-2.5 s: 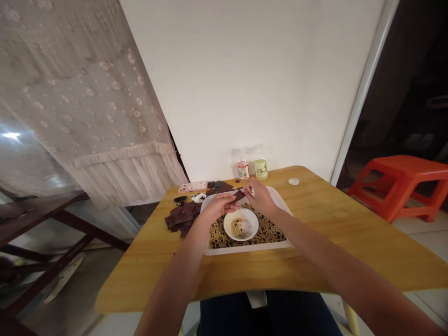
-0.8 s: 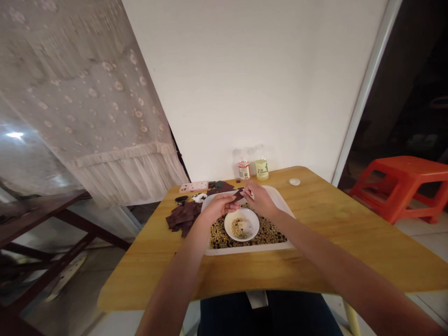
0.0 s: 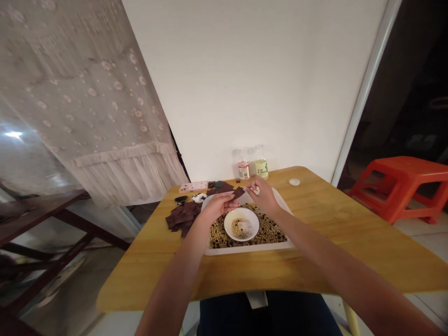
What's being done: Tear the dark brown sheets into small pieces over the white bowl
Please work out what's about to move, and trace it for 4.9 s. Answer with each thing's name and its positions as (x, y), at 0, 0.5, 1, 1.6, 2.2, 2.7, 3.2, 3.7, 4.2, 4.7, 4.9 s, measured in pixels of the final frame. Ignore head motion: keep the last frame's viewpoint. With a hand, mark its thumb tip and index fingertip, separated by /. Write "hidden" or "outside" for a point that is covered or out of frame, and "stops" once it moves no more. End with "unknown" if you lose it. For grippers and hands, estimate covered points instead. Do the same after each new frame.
small dark brown sheet: (238, 193) (238, 194) (238, 193) (230, 190) (224, 194) (234, 201) stops
left hand: (235, 195)/(236, 195) (234, 196)/(236, 196) (234, 197)/(235, 196) (229, 192)/(228, 191) (222, 193)/(225, 190) (234, 201)/(235, 198) stops
right hand: (247, 187)/(255, 191) (244, 191)/(250, 196) (248, 188)/(253, 194) (254, 182)/(261, 185) (252, 184)/(257, 184) (241, 194)/(242, 196) (240, 196)/(243, 192) stops

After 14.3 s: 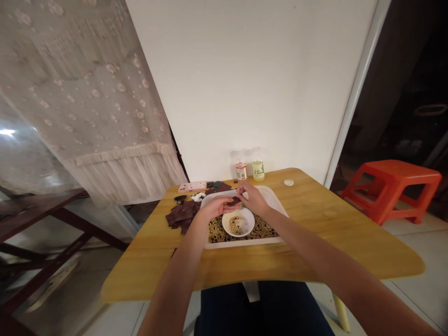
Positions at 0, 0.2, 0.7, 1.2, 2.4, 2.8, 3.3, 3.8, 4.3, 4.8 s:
right hand: (239, 194)/(239, 193) (240, 194)/(239, 193) (240, 193)/(239, 194) (241, 193)/(240, 194) (246, 189)/(248, 188) stops

